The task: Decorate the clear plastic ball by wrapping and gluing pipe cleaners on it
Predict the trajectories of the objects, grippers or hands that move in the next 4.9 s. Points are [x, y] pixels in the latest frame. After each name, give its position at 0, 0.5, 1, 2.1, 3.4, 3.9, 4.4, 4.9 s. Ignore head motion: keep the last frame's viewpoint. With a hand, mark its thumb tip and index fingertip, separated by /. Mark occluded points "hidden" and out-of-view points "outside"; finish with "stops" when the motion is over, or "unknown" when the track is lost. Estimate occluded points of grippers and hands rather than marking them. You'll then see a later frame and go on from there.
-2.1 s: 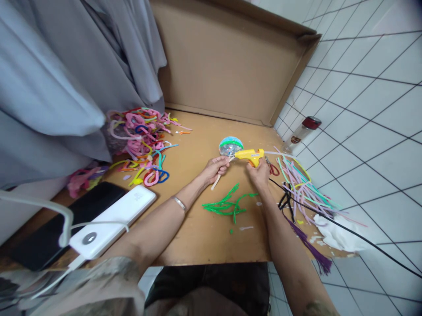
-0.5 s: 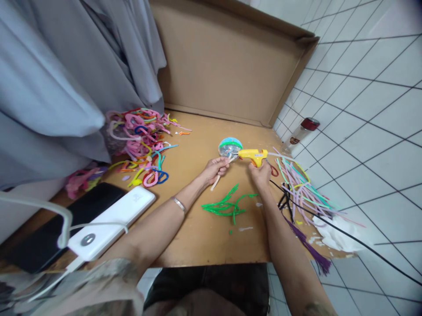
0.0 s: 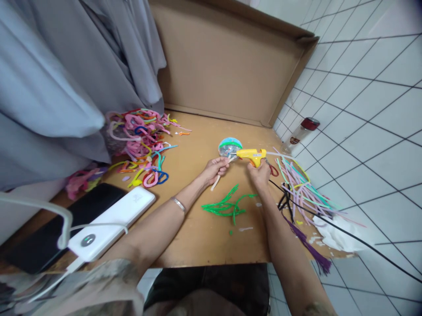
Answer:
yellow hot glue gun: [253, 155] [251, 156] [273, 159] [280, 170] stops
left hand: [232, 161]/[227, 162] [232, 161]/[227, 162] [233, 162]/[227, 163] [234, 163]/[229, 165] [237, 167]/[232, 168] stops
right hand: [249, 163]/[253, 161] [249, 164]/[252, 162] [265, 164]/[276, 164] [254, 162]/[254, 160] [237, 163]/[237, 166] [238, 163]/[237, 166] [238, 164]/[238, 166] [239, 165]/[246, 167]

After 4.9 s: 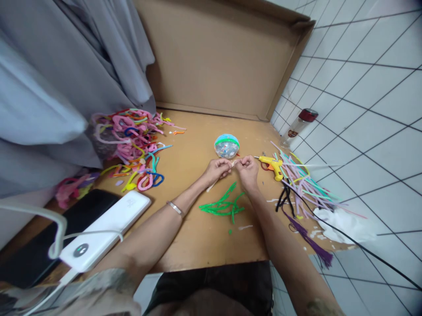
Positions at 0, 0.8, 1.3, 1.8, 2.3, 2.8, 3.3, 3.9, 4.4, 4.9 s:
pale peach pipe cleaner bundle: [220, 176] [219, 174] [240, 160] [237, 159] [224, 176] [244, 171] [246, 166] [224, 179] [223, 173] [221, 174]
left hand: [235, 165]/[231, 167] [235, 163]/[230, 166] [233, 164]/[227, 167] [223, 157]/[219, 165] [236, 164]/[236, 171] [242, 180]/[239, 185] [232, 173]/[230, 177] [240, 164]/[234, 170] [235, 160]/[230, 166] [234, 163]/[230, 168]
right hand: [236, 162]/[243, 163] [234, 161]/[234, 163] [257, 153]/[258, 158] [256, 152]/[257, 158] [237, 157]/[239, 163] [255, 157]/[256, 161] [267, 155]/[267, 160] [238, 159]/[239, 164] [243, 154]/[234, 156] [237, 160]/[235, 162]

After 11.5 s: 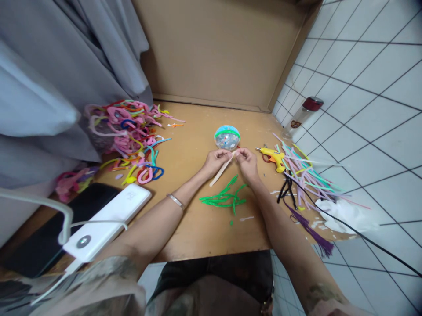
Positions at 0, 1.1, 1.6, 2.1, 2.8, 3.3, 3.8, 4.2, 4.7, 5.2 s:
pale peach pipe cleaner bundle: [223, 169] [224, 168] [222, 168] [234, 161] [237, 149] [235, 153] [224, 151] [227, 153] stops
left hand: [234, 154]/[231, 158] [233, 153]/[230, 157] [234, 152]/[230, 158] [238, 158]/[234, 163] [219, 145]/[216, 156] [237, 158]/[236, 151] [224, 149]/[225, 156] [227, 151]/[226, 157] [232, 152]/[232, 155] [227, 149]/[225, 149]
right hand: [235, 152]/[235, 155] [231, 154]/[233, 157] [233, 153]/[235, 155] [245, 150]/[246, 153] [258, 147]/[258, 151] [250, 151]/[250, 156] unknown

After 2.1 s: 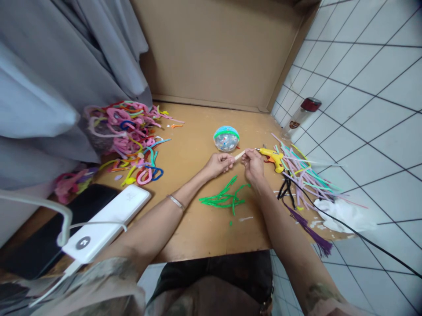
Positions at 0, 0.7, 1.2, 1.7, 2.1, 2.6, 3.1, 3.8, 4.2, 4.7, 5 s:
pale peach pipe cleaner bundle: [233, 162] [236, 150] [234, 154] [223, 152] [226, 154] [229, 154] [228, 154] [225, 163] [227, 162] [219, 148] [219, 146]
left hand: [237, 159]/[233, 164] [218, 145]/[215, 157] [236, 159]/[235, 152] [223, 150]/[224, 156] [226, 152]/[225, 158] [231, 153]/[231, 156] [226, 150]/[224, 149] [230, 152]/[226, 149] [221, 140]/[219, 148] [204, 135]/[203, 142] [201, 135]/[201, 141]
right hand: [243, 151]/[245, 154] [257, 148]/[256, 152] [248, 152]/[249, 156] unknown

